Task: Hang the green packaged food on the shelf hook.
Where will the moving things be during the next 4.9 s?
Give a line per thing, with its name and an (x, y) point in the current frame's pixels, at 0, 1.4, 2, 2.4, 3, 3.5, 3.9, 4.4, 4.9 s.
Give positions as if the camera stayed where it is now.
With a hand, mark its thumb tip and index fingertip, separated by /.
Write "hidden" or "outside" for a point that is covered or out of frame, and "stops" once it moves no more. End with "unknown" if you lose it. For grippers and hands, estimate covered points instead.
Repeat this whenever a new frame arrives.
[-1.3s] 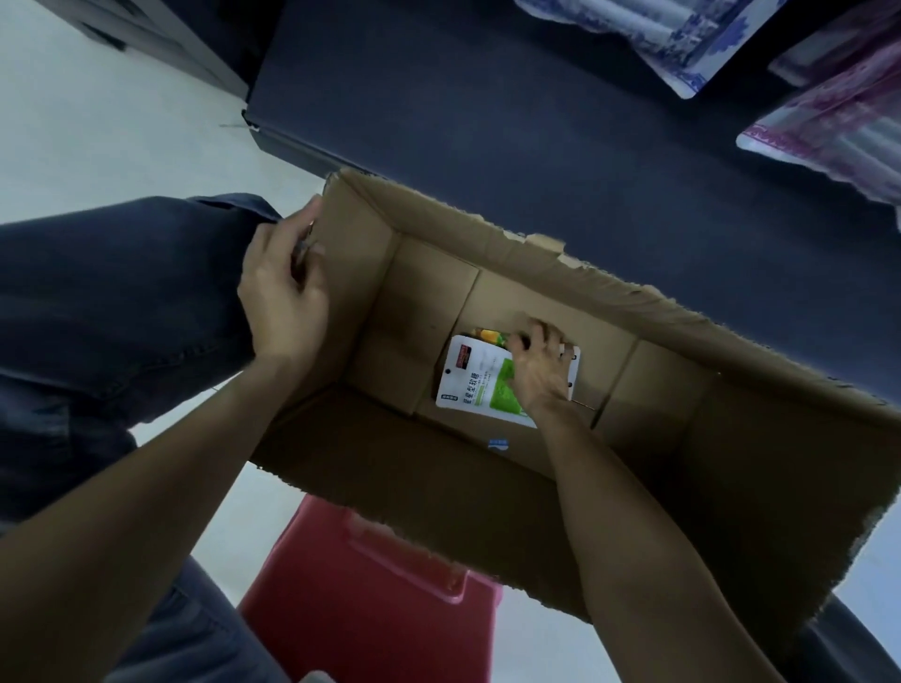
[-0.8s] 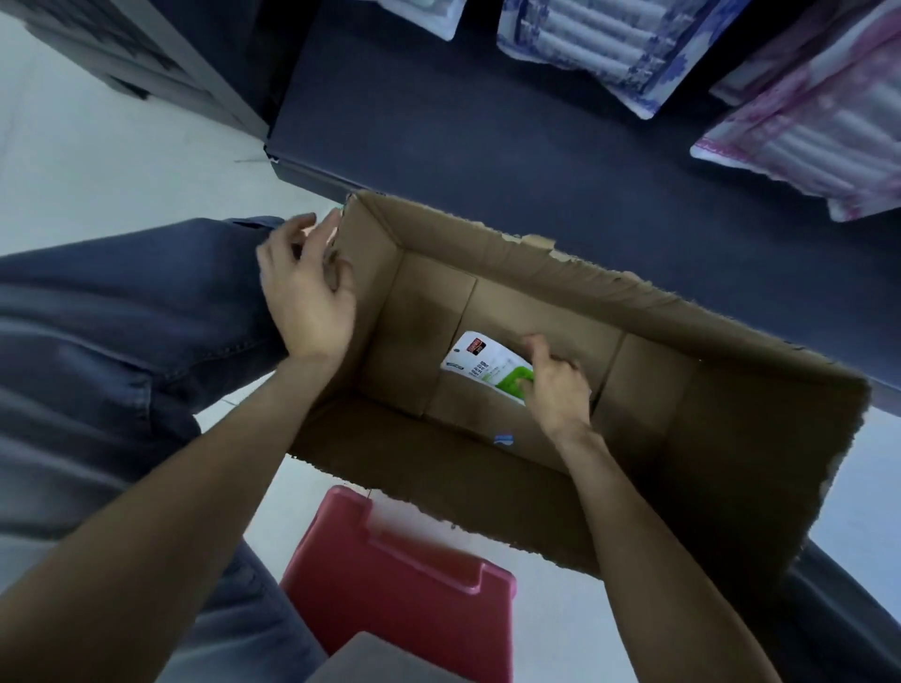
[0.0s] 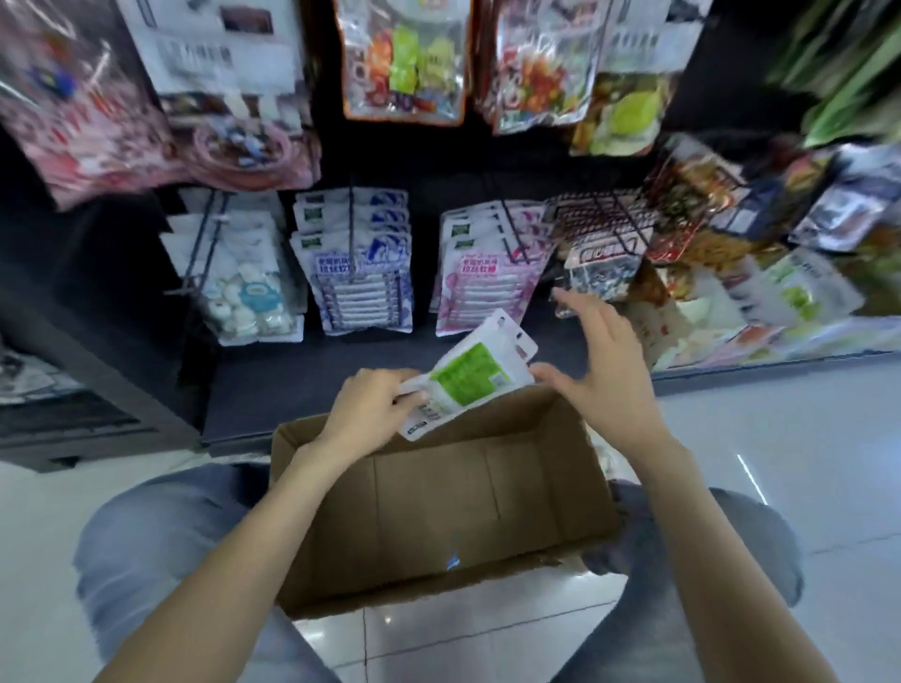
white and green candy pouch: (472, 372) (658, 211) (681, 139) (677, 125) (717, 29) (717, 29) hidden hidden hidden
white and green candy pouch: (524, 348) (599, 271) (623, 184) (628, 169) (648, 154) (714, 114) (687, 119) (657, 84) (710, 50)
left hand: (424, 387)/(430, 385) (615, 281)/(609, 257) (660, 112)/(646, 49) (665, 92)/(660, 12) (579, 118)/(602, 117) (678, 91)/outside (649, 100)/(667, 20) (623, 74)/outside (706, 35)/(713, 26)
right hand: (532, 362)/(549, 297) (613, 232)/(619, 241) (724, 99)/(752, 77) (695, 80)/(717, 52) (658, 164)/(675, 109) (711, 95)/(754, 57) (690, 85)/(713, 45) (629, 86)/(687, 34) (739, 46)/(727, 29)

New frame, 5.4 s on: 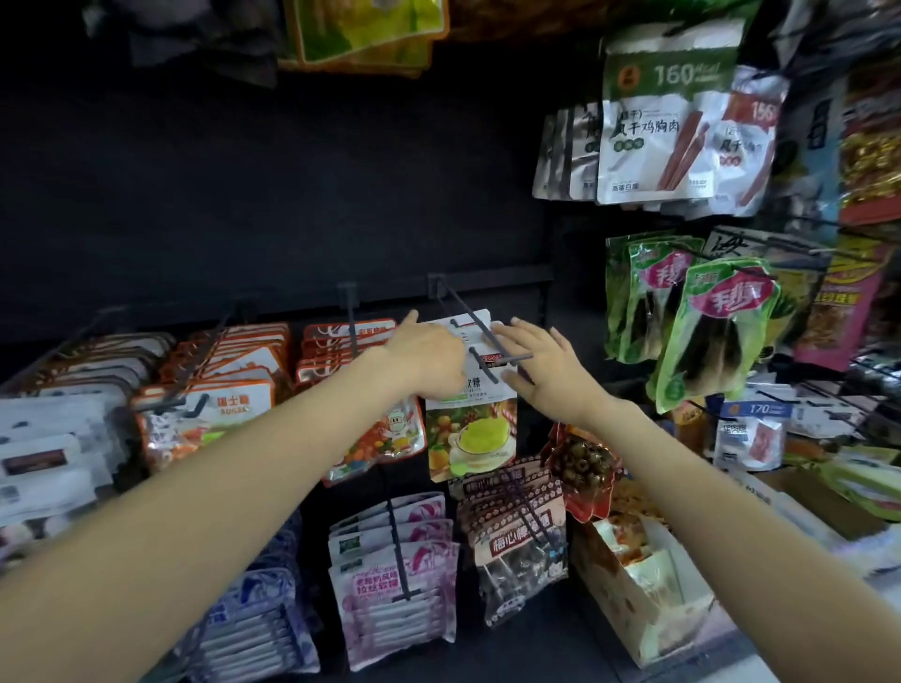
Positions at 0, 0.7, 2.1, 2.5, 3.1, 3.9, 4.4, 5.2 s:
left hand: (459, 366)/(450, 360) (441, 334)/(451, 340) (452, 327)/(450, 327) (447, 336)/(446, 335) (450, 328)/(448, 330) (457, 325)/(461, 324) (449, 302)/(454, 303) (449, 303)/(451, 311)
right hand: (504, 368)/(488, 330) (500, 359)/(480, 336) (476, 321)/(475, 324) (478, 331)/(474, 332) (472, 325)/(463, 324) (476, 325)/(464, 329) (463, 316)/(464, 319) (491, 288)/(479, 283)

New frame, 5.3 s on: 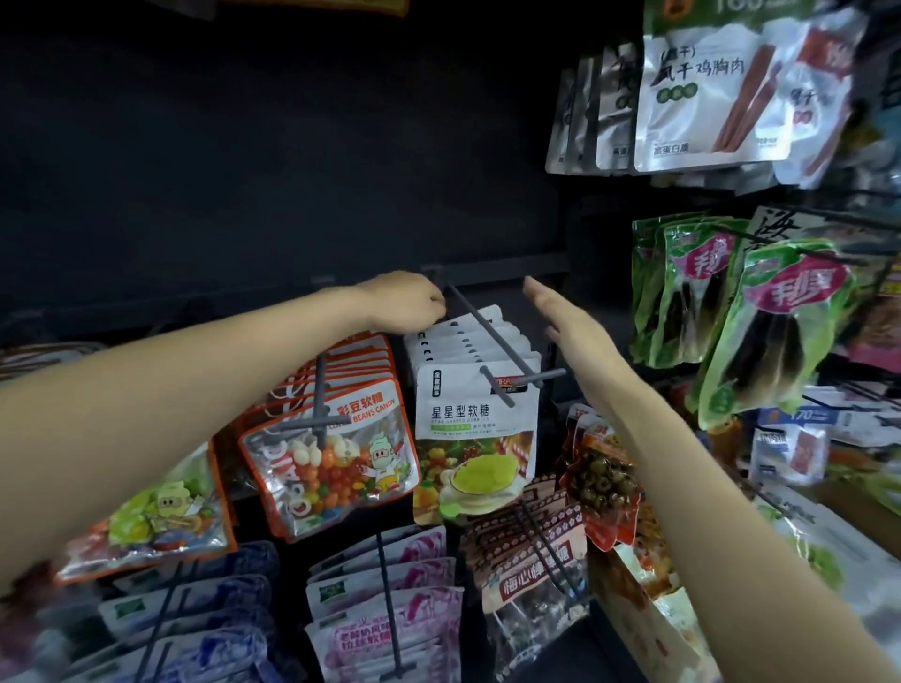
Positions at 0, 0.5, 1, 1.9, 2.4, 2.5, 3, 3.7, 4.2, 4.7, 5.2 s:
white and green candy pouch: (476, 438) (484, 443) (499, 435) (489, 439) (467, 447) stops
bunch of red-orange jelly bean bags: (331, 451) (331, 451) (331, 451) (331, 451) (331, 451) (331, 451) (341, 436) (338, 438) (351, 435) (356, 439) (359, 441)
left hand: (443, 300)/(444, 312) (458, 415)/(454, 342) (458, 426)/(462, 343) (470, 422)/(462, 333) (345, 213)/(369, 217) (251, 250)/(276, 250) (307, 434)/(297, 400) (294, 454)/(295, 372) (307, 397)/(310, 362) (308, 387)/(308, 355) (307, 395)/(316, 364)
right hand: (535, 296)/(521, 274) (513, 416)/(536, 358) (527, 403)/(538, 348) (523, 400)/(537, 345) (595, 297)/(557, 261) (542, 276)/(490, 251) (375, 423)/(347, 372) (357, 423)/(335, 380) (356, 377)/(345, 370) (353, 361)/(349, 376) (356, 330)/(337, 335)

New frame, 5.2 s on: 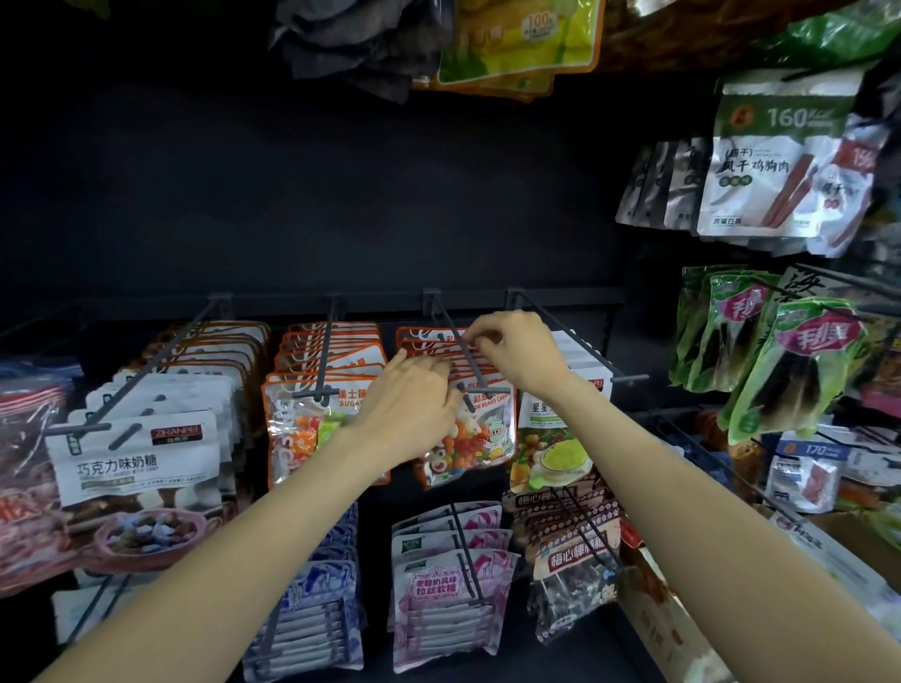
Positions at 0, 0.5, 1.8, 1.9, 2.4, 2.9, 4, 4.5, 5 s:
left hand: (455, 377)/(451, 356) (446, 357)/(442, 350) (443, 359)/(430, 374) (443, 360)/(431, 374) (434, 348)/(428, 369) (435, 349)/(428, 352) (450, 351)/(436, 328) (451, 352)/(436, 326) (443, 391)/(445, 345)
right hand: (480, 335)/(463, 337) (457, 352)/(455, 352) (458, 340)/(456, 340) (458, 339)/(457, 341) (462, 337)/(457, 339) (463, 330)/(456, 336) (464, 342)/(464, 325) (465, 338)/(464, 325) (529, 376)/(515, 342)

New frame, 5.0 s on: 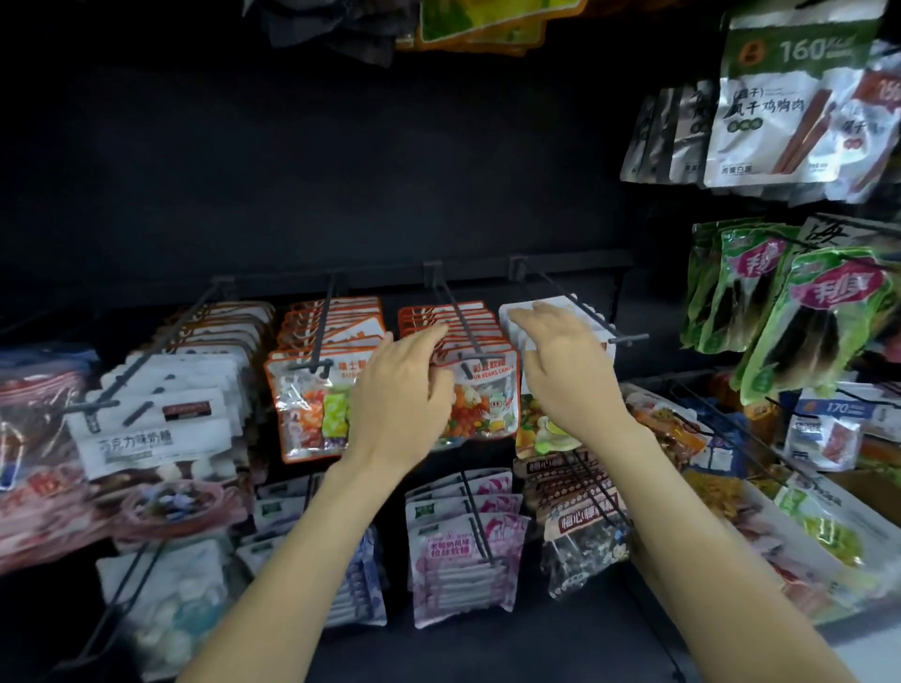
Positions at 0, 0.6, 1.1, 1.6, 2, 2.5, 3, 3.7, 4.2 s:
bunch of red-orange jelly bean bags: (469, 383) (467, 386) (466, 386) (468, 383) (467, 381) (425, 387) stops
bunch of orange Swiss candy bags: (318, 391) (318, 391) (318, 391) (318, 391) (318, 391) (318, 391) (342, 386) (350, 391) (351, 393)
left hand: (440, 357)/(441, 311) (455, 379)/(433, 328) (486, 386)/(434, 321) (472, 379)/(434, 316) (469, 370)/(435, 310) (440, 375)/(448, 347) (257, 360)/(271, 312) (300, 372)/(297, 323) (307, 365)/(308, 331)
right hand: (527, 339)/(514, 306) (494, 369)/(503, 321) (484, 347)/(483, 308) (487, 349)/(488, 307) (484, 347)/(485, 306) (543, 302)/(515, 272) (388, 354)/(359, 310) (352, 354)/(341, 326) (355, 355)/(340, 338)

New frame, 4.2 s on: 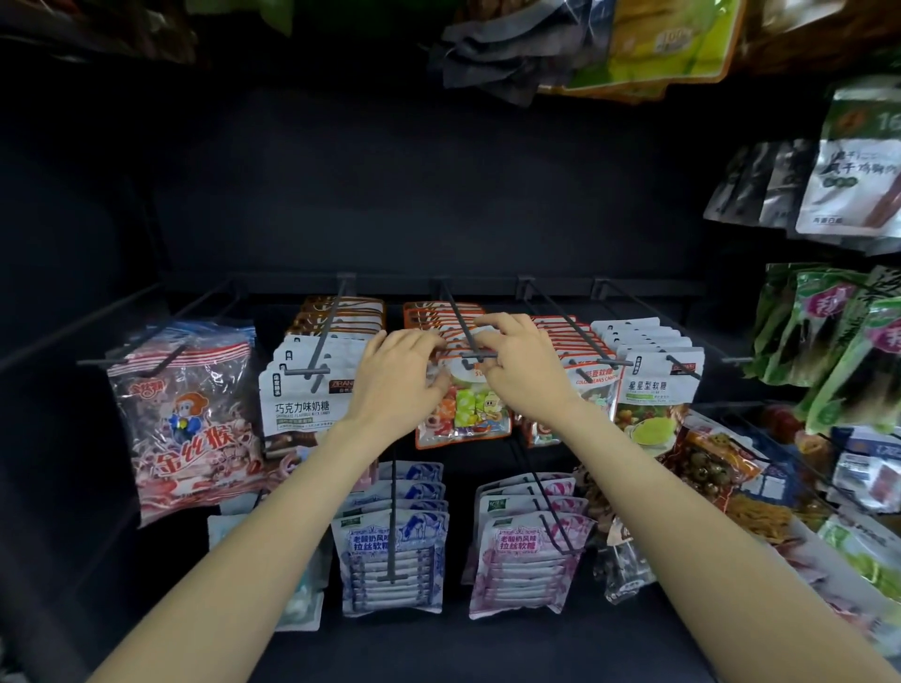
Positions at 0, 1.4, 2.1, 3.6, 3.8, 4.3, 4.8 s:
left hand: (449, 359)/(447, 330) (439, 339)/(435, 331) (432, 330)/(430, 338) (426, 270)/(428, 257) (438, 308)/(426, 298) (450, 324)/(430, 307) (439, 315)/(423, 301)
right hand: (486, 354)/(469, 338) (479, 330)/(472, 328) (473, 348)/(470, 315) (503, 297)/(504, 275) (467, 307)/(470, 284) (462, 326)/(472, 312) (462, 321)/(472, 304)

